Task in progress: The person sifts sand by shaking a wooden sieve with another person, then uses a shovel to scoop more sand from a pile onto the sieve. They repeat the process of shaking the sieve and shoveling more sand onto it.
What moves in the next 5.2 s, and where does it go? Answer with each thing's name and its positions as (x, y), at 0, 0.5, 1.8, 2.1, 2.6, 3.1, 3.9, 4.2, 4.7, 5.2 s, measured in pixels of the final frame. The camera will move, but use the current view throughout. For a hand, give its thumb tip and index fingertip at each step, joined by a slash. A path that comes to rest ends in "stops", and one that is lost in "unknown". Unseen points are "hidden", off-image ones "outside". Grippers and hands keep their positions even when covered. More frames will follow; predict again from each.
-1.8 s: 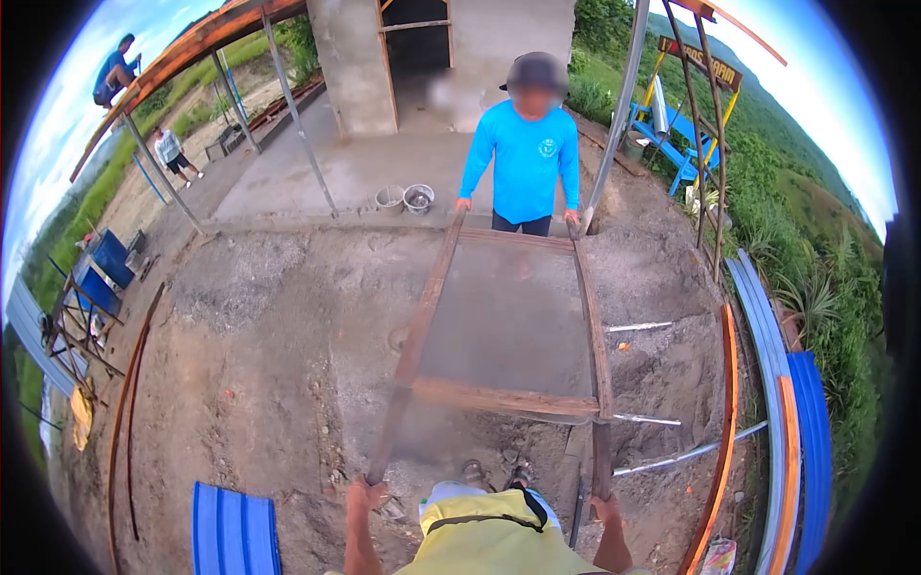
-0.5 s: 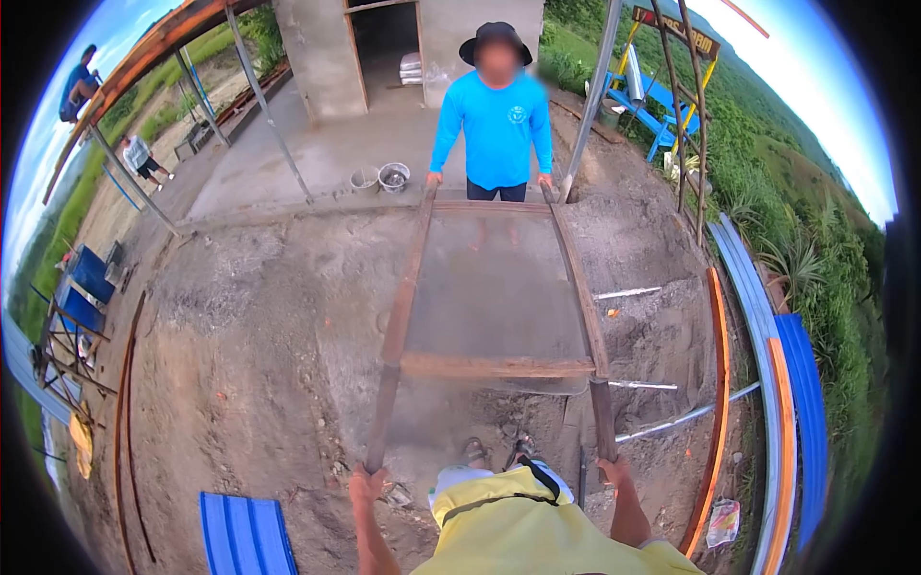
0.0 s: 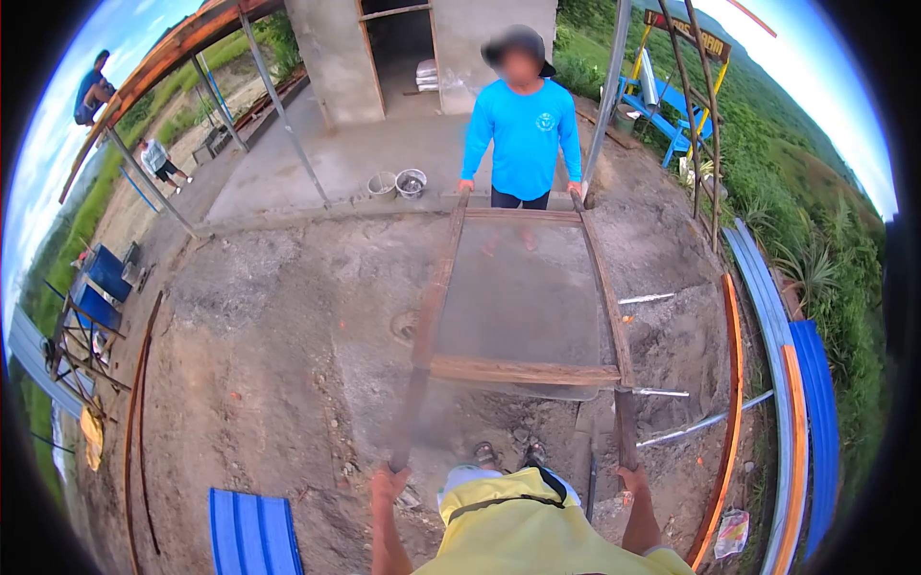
wooden-framed mesh sieve: (524, 290) (525, 295) (519, 291) (529, 292) (539, 303) (534, 308) (534, 300) (520, 298) (509, 319) (522, 329)
left hand: (409, 470)/(392, 469) (414, 477)/(398, 476) (439, 480)/(405, 473) (458, 476)/(441, 476) (471, 489)/(459, 490) (474, 494)/(461, 493) (433, 478)/(414, 475) (404, 468)/(386, 461) (401, 466)/(384, 460) (446, 476)/(422, 467)
right hand: (616, 471)/(630, 465) (623, 470)/(637, 465) (571, 422)/(575, 410) (566, 418)/(568, 406) (593, 417)/(595, 407) (631, 437)/(633, 429) (617, 465)/(629, 460) (591, 471)/(603, 468) (556, 475)/(566, 473) (577, 471)/(578, 472)

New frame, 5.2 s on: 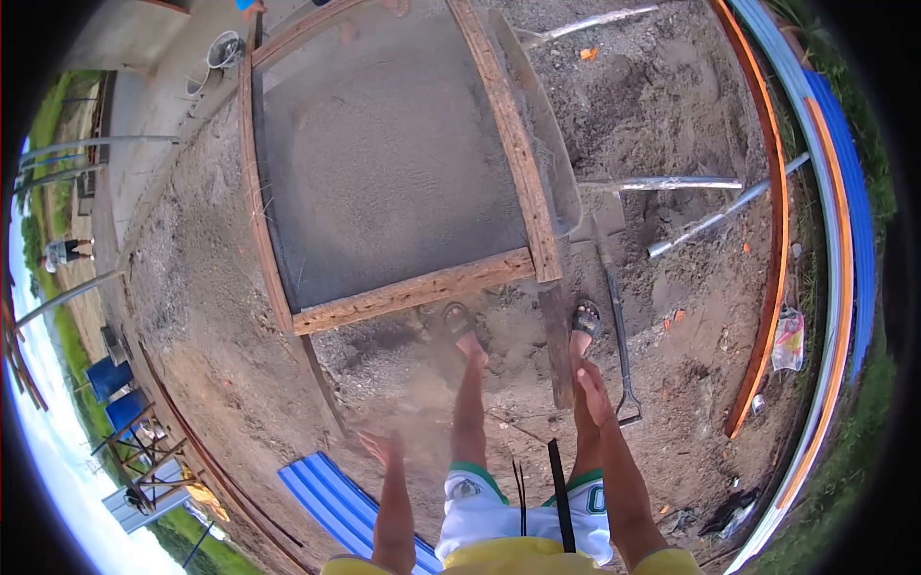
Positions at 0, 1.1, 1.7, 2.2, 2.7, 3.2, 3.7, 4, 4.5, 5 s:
shovel with black D-handle: (612, 285) (632, 313) (632, 446) (616, 456) (641, 479) (728, 417) (784, 299) (777, 237) (709, 138) (726, 181)
left hand: (396, 431)/(364, 430) (525, 430)/(510, 404) (504, 471)/(510, 436) (646, 453)/(638, 456) (667, 476)/(660, 479) (735, 410)/(729, 417) (780, 296)/(777, 302) (771, 229)/(771, 237) (721, 136)/(721, 139) (727, 183)/(727, 186)
right hand: (583, 375)/(587, 363) (636, 387)/(640, 389) (612, 517)/(610, 516) (604, 562)/(613, 550) outside (689, 566)/(684, 565) (799, 447)/(796, 451) (819, 368)/(817, 371) (767, 240)/(765, 242) (778, 298)/(776, 300)

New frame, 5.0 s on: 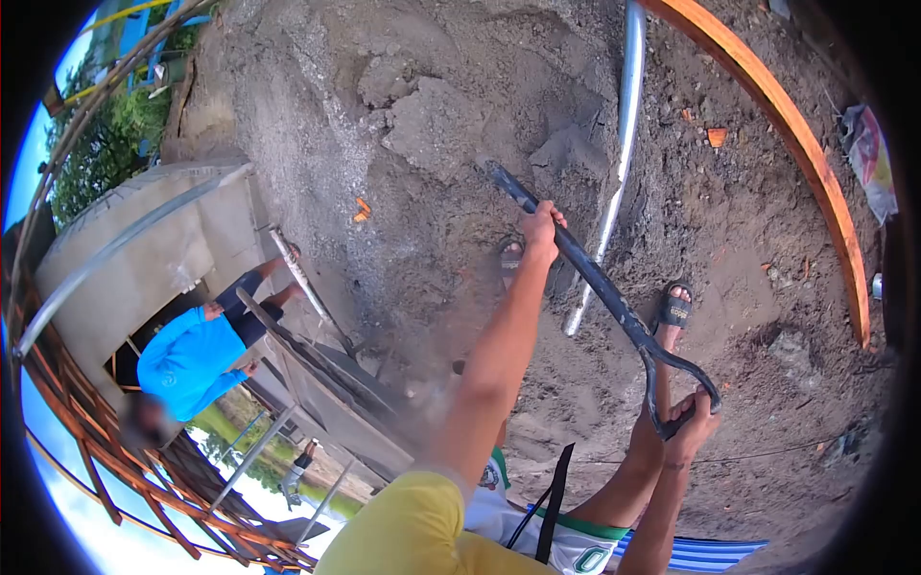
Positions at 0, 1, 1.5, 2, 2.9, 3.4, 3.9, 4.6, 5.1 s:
shovel with black D-handle: (535, 213) (675, 369) (576, 458) (465, 524) (392, 505) (468, 444) (637, 280) (596, 177) (596, 177)
left hand: (547, 199)/(550, 207) (706, 357)/(698, 380) unknown
right hand: (704, 386)/(693, 399) (750, 564)/(741, 569) unknown

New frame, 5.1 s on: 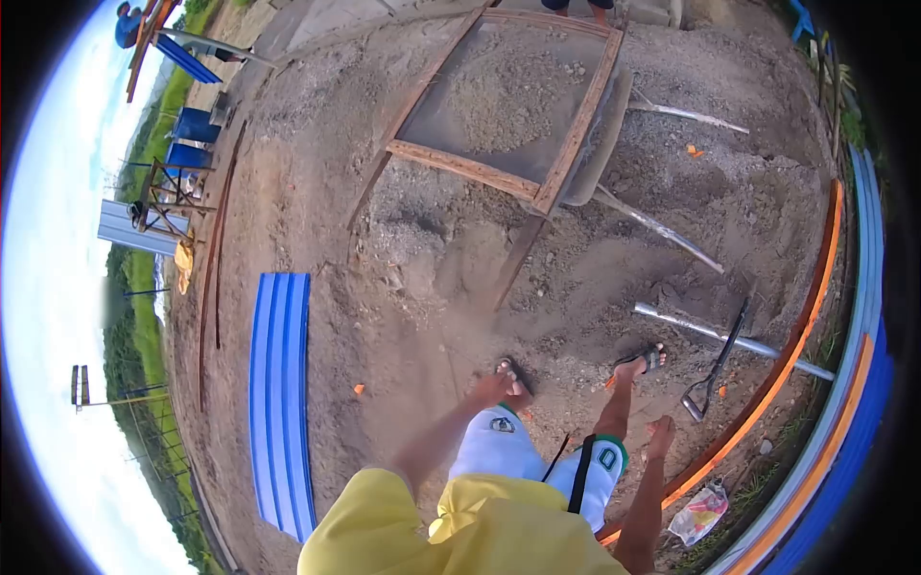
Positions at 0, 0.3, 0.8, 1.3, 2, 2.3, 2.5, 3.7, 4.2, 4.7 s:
wooden-framed mesh sieve: (507, 98) (507, 98) (506, 98) (511, 101) (489, 89) (485, 54) (479, 114) (494, 66) (470, 140) (477, 112)
left hand: (511, 381)/(508, 381) (406, 358)/(412, 360) (354, 251)/(340, 241) (360, 219)/(355, 220) (321, 242)/(319, 245) (311, 206)/(308, 208) (317, 272)/(314, 273) (304, 207)/(302, 209) (309, 299)/(306, 300) (307, 269)/(305, 269)
right hand: (662, 418)/(659, 417) (592, 356)/(595, 353) (488, 279)/(503, 281) (480, 272)/(490, 283) (451, 315)/(467, 330) (456, 276)/(470, 294) (441, 353)/(450, 359) (441, 296)/(457, 310) (435, 385)/(446, 391) (428, 358)/(444, 367)

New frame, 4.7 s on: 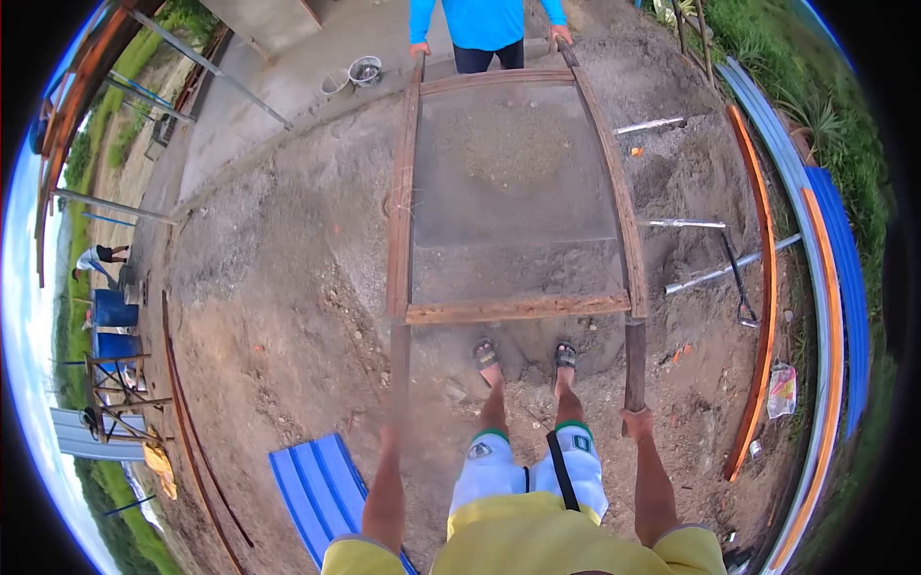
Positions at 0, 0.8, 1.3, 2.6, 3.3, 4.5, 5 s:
wooden-framed mesh sieve: (511, 187) (514, 187) (515, 135) (521, 193) (524, 206) (513, 138) (512, 161)
left hand: (406, 422)/(399, 425) (408, 427)/(402, 430) (394, 356)/(386, 364) (419, 423)/(414, 430) (429, 449)/(425, 450) (400, 361)/(392, 366) (408, 383)/(400, 388)
right hand: (623, 412)/(632, 409) (623, 413)/(633, 411) (639, 346)/(651, 351) (628, 407)/(635, 407) (637, 426)/(642, 424) (634, 350)/(646, 355) (622, 369)/(631, 372)

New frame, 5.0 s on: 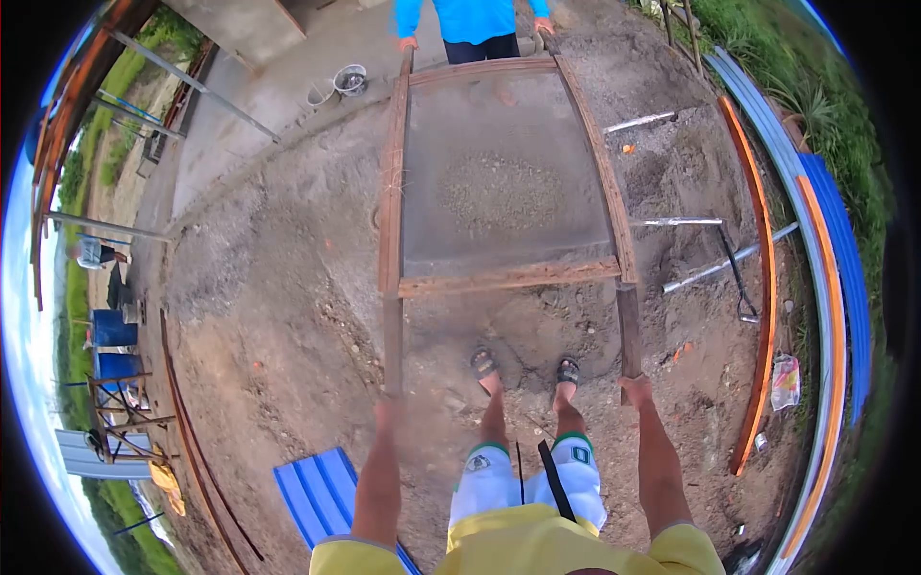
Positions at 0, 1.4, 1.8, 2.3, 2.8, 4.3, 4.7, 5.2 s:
wooden-framed mesh sieve: (498, 170) (507, 210) (495, 139) (504, 194) (510, 201) (506, 202) (501, 164) (510, 215)
left hand: (403, 401)/(395, 407) (425, 462)/(420, 462) (391, 373)/(387, 380) (419, 438)/(416, 438) (424, 455)/(413, 457) (424, 452)/(416, 456) (403, 400)/(396, 406) (428, 474)/(417, 474)
right hand: (620, 378)/(629, 380) (624, 434)/(627, 437) (631, 350)/(640, 353) (627, 411)/(632, 413) (627, 429)/(634, 427) (628, 426)/(637, 425) (629, 370)/(638, 373) (625, 444)/(630, 443)

